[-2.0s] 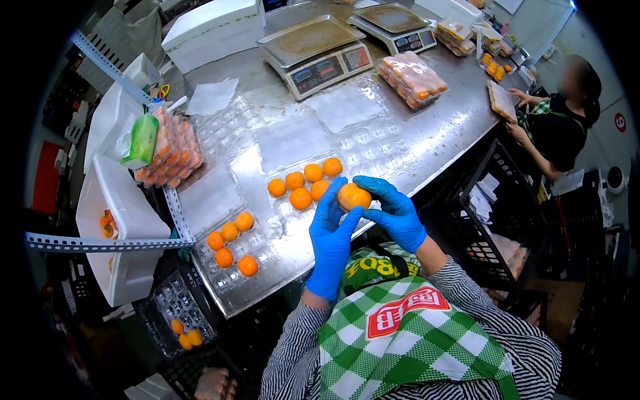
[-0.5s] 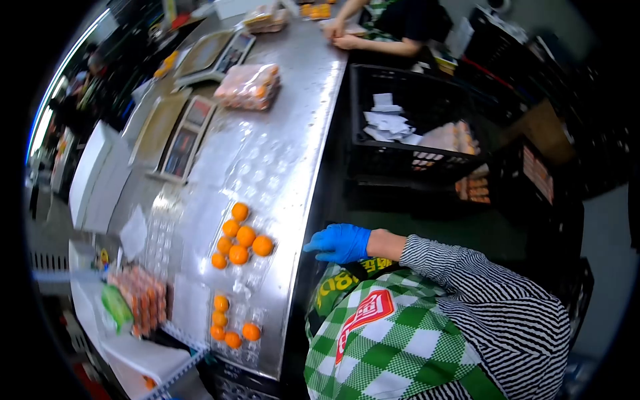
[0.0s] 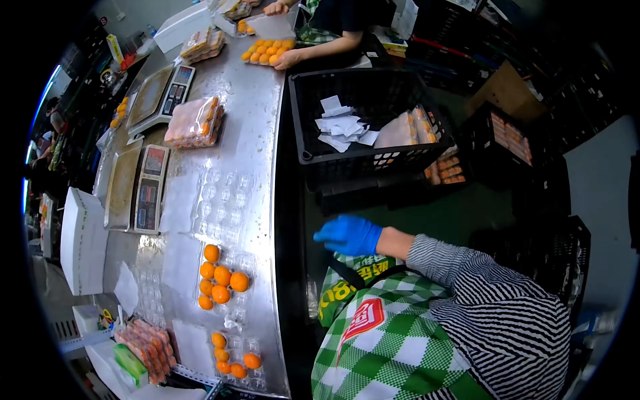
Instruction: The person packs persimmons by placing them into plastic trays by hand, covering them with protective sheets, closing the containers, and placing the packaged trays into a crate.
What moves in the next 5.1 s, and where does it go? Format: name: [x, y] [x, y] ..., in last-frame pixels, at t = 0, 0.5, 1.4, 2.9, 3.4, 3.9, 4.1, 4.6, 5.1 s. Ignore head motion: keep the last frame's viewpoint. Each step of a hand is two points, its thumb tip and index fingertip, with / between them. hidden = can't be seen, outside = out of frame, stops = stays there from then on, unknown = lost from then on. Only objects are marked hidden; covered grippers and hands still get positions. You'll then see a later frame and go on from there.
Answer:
clear clamshell full of persimmons: [408, 131] [405, 130] [402, 102] [260, 145] stops
empty clear plastic clamshell: [208, 203] [208, 203] [208, 203] [208, 203] [208, 201] [217, 198] [217, 199] [222, 201] [222, 206]
white protective sheet: [399, 132] [397, 128] [396, 106] [246, 146] [255, 151] [252, 155] [253, 155] [258, 149] [253, 149]

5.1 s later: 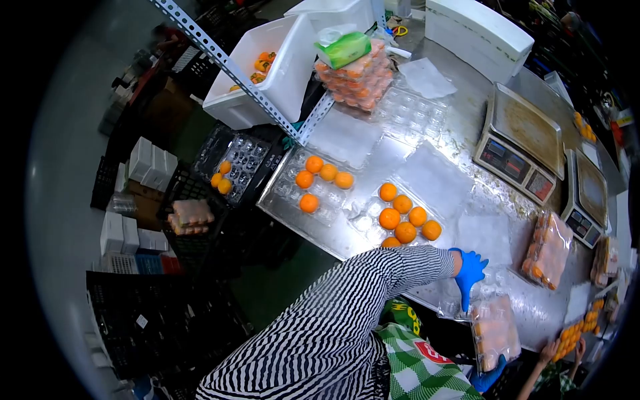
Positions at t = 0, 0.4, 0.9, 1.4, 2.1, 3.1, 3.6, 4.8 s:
clear clamshell full of persimmons: [495, 331] [496, 327] [497, 323] [497, 315] [497, 298] [494, 291] [487, 266] [495, 255]
empty clear plastic clamshell: [474, 265] [476, 267] [501, 261] [316, 150] [202, 142] [222, 151] [237, 157] [237, 157]
white protective sheet: [497, 329] [498, 325] [499, 322] [498, 314] [496, 295] [494, 289] [490, 264] [516, 263]
left hand: [463, 305]/[478, 276] [465, 304]/[470, 279] [500, 267]/[504, 271] [314, 202]/[328, 182] [210, 161]/[200, 139] [212, 165]/[211, 151] [195, 147]/[192, 138] [477, 293]/[485, 260]
right hand: [504, 358]/[500, 347] [492, 358]/[504, 350] [500, 352]/[503, 346] [503, 342]/[502, 332] [504, 319]/[505, 313] [503, 314]/[505, 304] [491, 290]/[495, 281] [477, 289]/[481, 279]

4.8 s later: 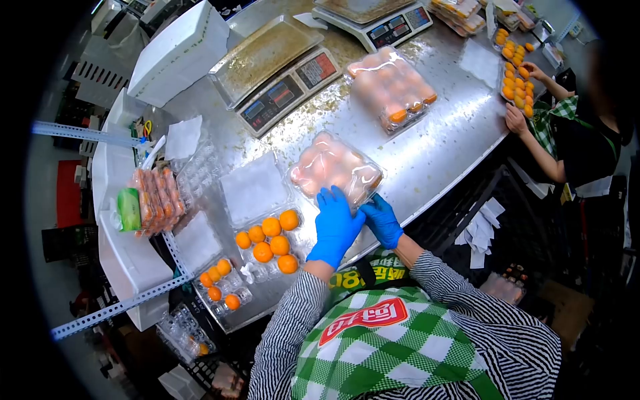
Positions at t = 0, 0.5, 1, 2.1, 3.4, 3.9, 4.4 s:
clear clamshell full of persimmons: [336, 172] [341, 178] [339, 177] [345, 184] [343, 187] [338, 187] [333, 186]
white protective sheet: [335, 169] [364, 175] [363, 174] [355, 179] [355, 179] [322, 185] [327, 145]
left hand: [361, 212]/[332, 187] [361, 219]/[344, 190] [355, 211]/[344, 180] [344, 174]/[347, 170] [306, 191]/[305, 178] [301, 162]/[297, 160] [316, 129]/[299, 99]
right hand: [361, 206]/[359, 192] [361, 211]/[362, 195] [360, 210]/[362, 200] [355, 210]/[359, 196] [355, 236]/[354, 227] [332, 224]/[326, 206] [353, 145]/[357, 144]

